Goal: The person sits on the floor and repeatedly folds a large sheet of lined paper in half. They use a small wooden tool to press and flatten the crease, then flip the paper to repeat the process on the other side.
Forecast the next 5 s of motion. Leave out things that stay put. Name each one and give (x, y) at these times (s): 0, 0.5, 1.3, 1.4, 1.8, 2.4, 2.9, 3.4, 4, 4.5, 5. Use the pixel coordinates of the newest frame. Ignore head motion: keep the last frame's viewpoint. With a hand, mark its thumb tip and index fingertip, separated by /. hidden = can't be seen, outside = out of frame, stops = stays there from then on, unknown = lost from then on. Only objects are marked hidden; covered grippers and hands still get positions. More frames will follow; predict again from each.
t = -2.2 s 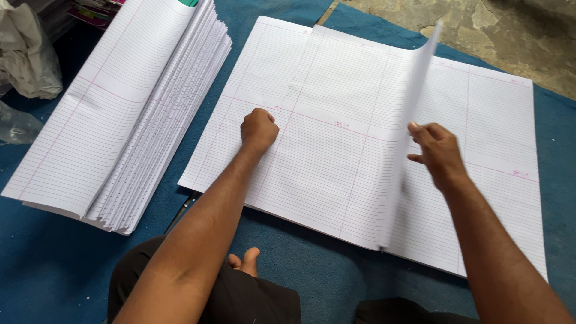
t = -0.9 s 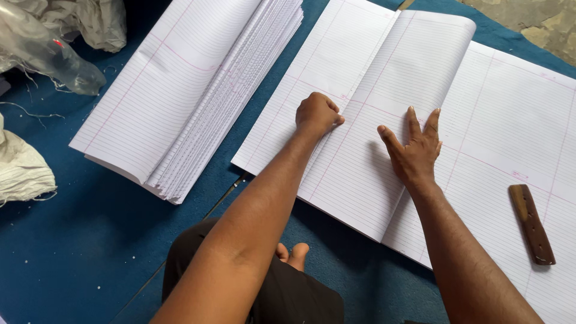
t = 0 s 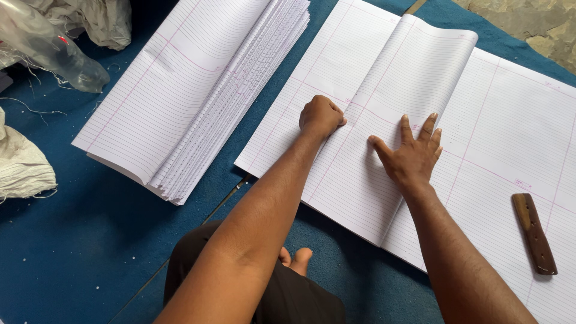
folded lined paper sheets: (387, 128) (389, 126) (391, 129) (391, 129) (392, 130) (392, 130) (396, 127) (401, 128) (399, 128) stops
small brown wooden creasing tool: (535, 234) (535, 234) (529, 233) (531, 233) (517, 200) (416, 193) (425, 172) (451, 103) (470, 60) (475, 51) (468, 73)
left hand: (346, 121)/(341, 119) (349, 114)/(351, 115) (372, 155)/(378, 117) (371, 155)/(377, 119) (370, 153)/(400, 110) (371, 154)/(400, 112) (371, 155)/(400, 111) (370, 153)/(400, 111) (365, 150)/(398, 111) (365, 153)/(396, 114) (367, 153)/(401, 113)
right hand: (370, 141)/(405, 121) (385, 137)/(410, 118) (515, 226)/(542, 216) (518, 229)/(539, 222) (499, 200)/(503, 192) (400, 198)/(397, 177) (410, 180)/(413, 158) (439, 116)/(444, 97) (458, 73)/(469, 56) (463, 65)/(477, 50) (454, 87)/(463, 69)

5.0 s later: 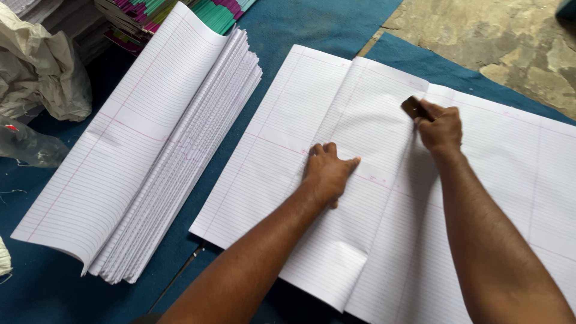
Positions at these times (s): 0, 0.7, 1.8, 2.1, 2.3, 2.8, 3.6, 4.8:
folded lined paper sheets: (358, 178) (355, 173) (350, 171) (346, 175) (348, 179) (345, 173) (383, 180) (383, 194)
small brown wooden creasing tool: (421, 112) (401, 204) outside (459, 299) (557, 315) outside outside outside
left hand: (328, 204)/(359, 157) (334, 197)/(336, 159) (337, 202)/(342, 183) (375, 236)/(358, 199) (381, 236)/(368, 195) (373, 214)/(361, 183) (401, 195)/(392, 186) (343, 191)/(331, 175)
right hand: (415, 121)/(421, 102) (395, 202)/(393, 181) (370, 316)/(353, 290) (440, 278)/(439, 251) (524, 290)/(537, 262) outside (552, 287)/(572, 267) (397, 247)/(416, 235)

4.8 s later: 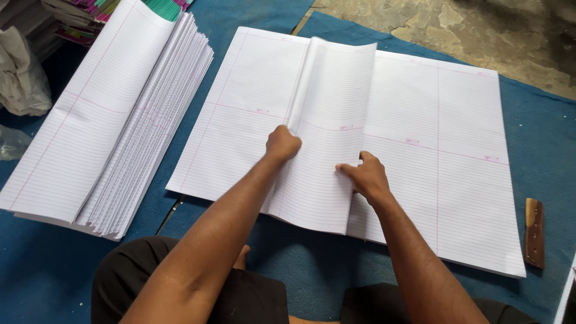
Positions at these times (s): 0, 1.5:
folded lined paper sheets: (326, 135) (105, 115)
left hand: (296, 140)/(286, 132) (72, 119)/(57, 106)
right hand: (339, 168)/(354, 161) (97, 152)/(126, 144)

